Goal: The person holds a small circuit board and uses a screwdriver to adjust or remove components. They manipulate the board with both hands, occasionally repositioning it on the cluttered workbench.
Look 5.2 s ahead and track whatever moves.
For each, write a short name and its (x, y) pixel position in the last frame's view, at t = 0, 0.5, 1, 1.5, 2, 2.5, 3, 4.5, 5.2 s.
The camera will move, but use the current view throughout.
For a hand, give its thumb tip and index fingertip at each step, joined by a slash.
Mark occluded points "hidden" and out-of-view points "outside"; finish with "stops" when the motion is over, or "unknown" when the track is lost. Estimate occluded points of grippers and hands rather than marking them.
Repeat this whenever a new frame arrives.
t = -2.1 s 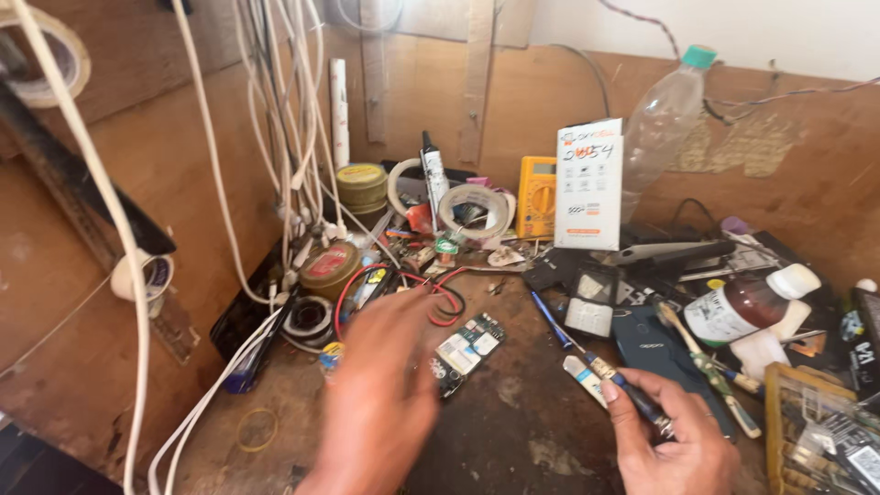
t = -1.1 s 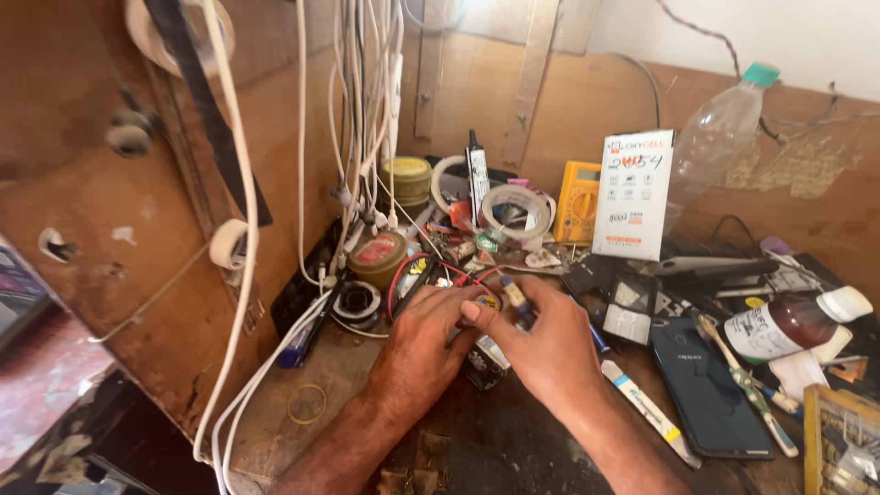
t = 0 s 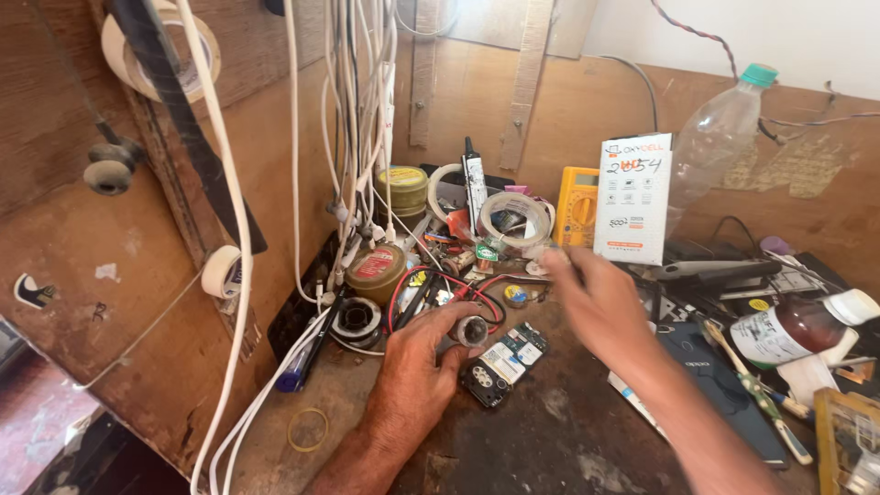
small phone circuit board: (503, 364) (503, 364) (503, 364) (503, 364) (503, 364) (503, 364) (503, 364) (520, 355) (520, 355)
blue screwdriver with taped handle: (554, 261) (555, 342) (543, 345) (555, 346) (553, 353) (555, 355) (596, 369) (585, 373) (589, 376)
small clear jar with orange label: (470, 331) (472, 331) (477, 335) (475, 335) (478, 337) (472, 331) (374, 352) (372, 360) (372, 360)
left hand: (463, 350)/(471, 309) (467, 344)/(480, 306) (465, 348)/(482, 304) (466, 347)/(484, 307) (472, 345)/(485, 308) (464, 345)/(476, 305) (397, 358)/(368, 329) (525, 375)/(499, 336) (526, 376)/(497, 334)
right hand: (549, 258)/(558, 265) (544, 352)/(540, 327) (524, 353)/(517, 322) (530, 349)/(537, 330) (533, 354)/(542, 341) (577, 350)/(568, 362) (620, 357)/(601, 368) (590, 386)/(592, 365) (594, 388)/(596, 366)

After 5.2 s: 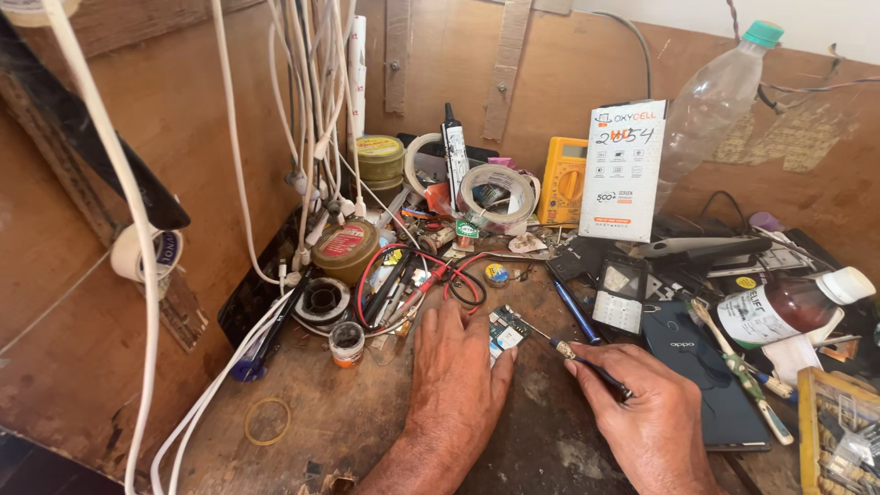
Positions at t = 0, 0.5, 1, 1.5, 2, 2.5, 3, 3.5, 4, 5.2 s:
right hand: (576, 368)/(579, 347) (569, 363)/(575, 347) (578, 348)/(588, 359) (570, 347)/(585, 361) (577, 348)/(590, 363) (568, 367)/(585, 354) (564, 364)/(579, 351) (579, 346)/(595, 361) (571, 357)/(584, 346) (570, 364)/(580, 350)

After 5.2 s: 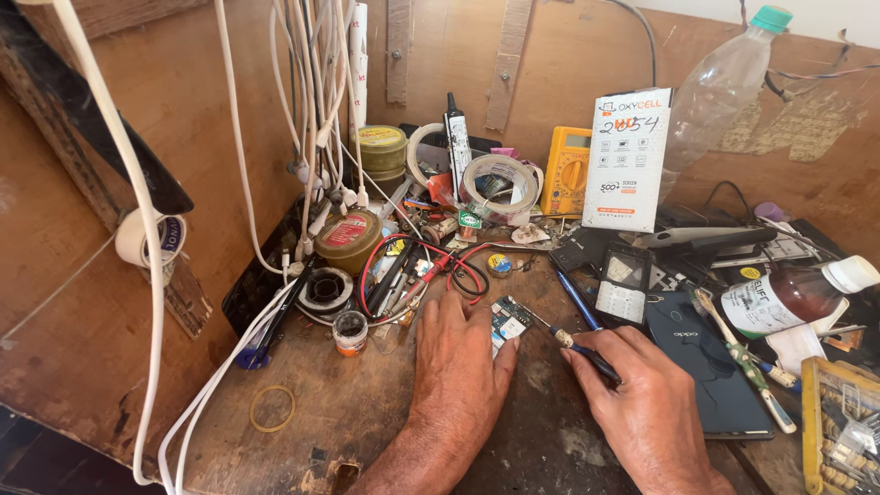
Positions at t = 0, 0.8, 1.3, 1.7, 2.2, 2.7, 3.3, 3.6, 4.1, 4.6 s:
right hand: (572, 354)/(582, 341) (581, 337)/(596, 347) (574, 335)/(588, 354) (579, 334)/(594, 352) (572, 347)/(590, 348) (568, 355)/(575, 338) (574, 358)/(580, 341) (571, 363)/(577, 343) (579, 358)/(588, 338) (581, 355)/(590, 336)

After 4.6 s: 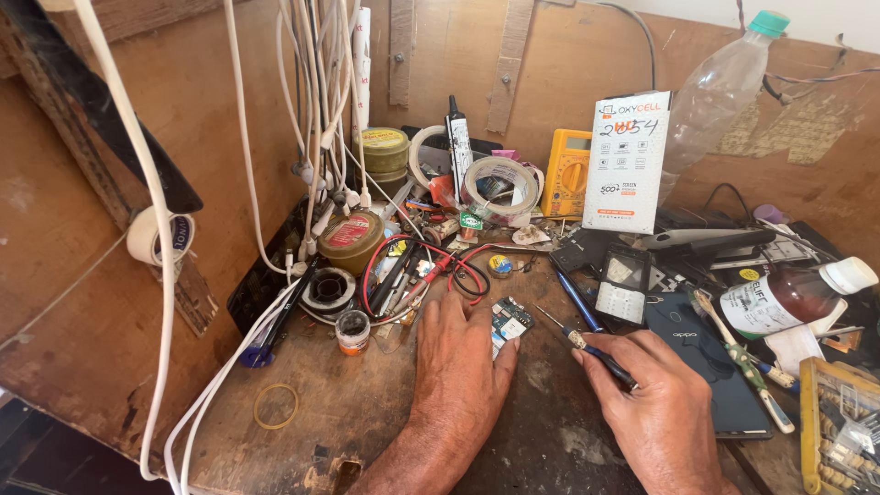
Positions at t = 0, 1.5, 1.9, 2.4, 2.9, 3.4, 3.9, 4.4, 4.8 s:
small phone circuit board: (505, 329) (503, 327) (528, 310) (515, 328) (524, 331) (532, 329) (540, 333) (524, 327) (459, 298)
blue screwdriver with taped handle: (584, 345) (608, 325) (599, 326) (573, 340) (571, 353) stops
left hand: (510, 349)/(482, 310) (510, 341)/(485, 300) (522, 320)/(513, 306) (507, 310)/(521, 319) (517, 324)/(523, 315) (523, 327)/(531, 317) (532, 334)/(537, 324) (516, 324)/(520, 312) (446, 293)/(452, 280)
right hand: (581, 356)/(591, 337) (611, 337)/(624, 323) (597, 339)/(603, 322) (577, 332)/(586, 320) (564, 318)/(560, 318) (578, 310)/(609, 281) (573, 294)/(582, 280) (620, 271)/(605, 271) (601, 278)/(566, 287)

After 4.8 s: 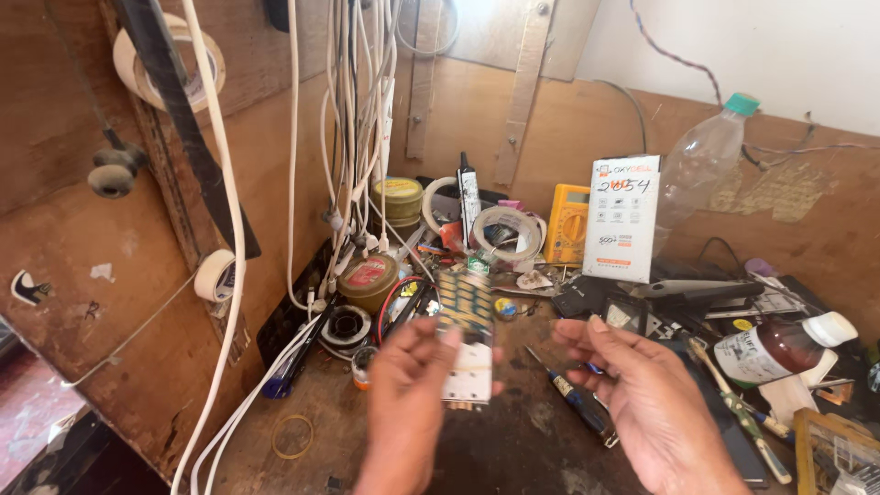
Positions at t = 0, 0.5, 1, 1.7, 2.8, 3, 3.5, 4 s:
small phone circuit board: (466, 338) (319, 360) (352, 338) (357, 337) (602, 352) (581, 381) (563, 398) (491, 338)
left hand: (454, 333)/(459, 320) (365, 366)/(303, 342) (379, 366)/(331, 323) (368, 340)/(348, 321) (604, 358)/(546, 311) (575, 392)/(524, 340) (552, 434)/(509, 371) (485, 360)/(453, 321)
right hand: (601, 323)/(567, 331) (447, 390)/(413, 346) (439, 402)/(389, 351) (519, 389)/(514, 348) (647, 390)/(645, 372) (652, 398)/(643, 379) (625, 407)/(622, 381) (646, 405)/(662, 375)

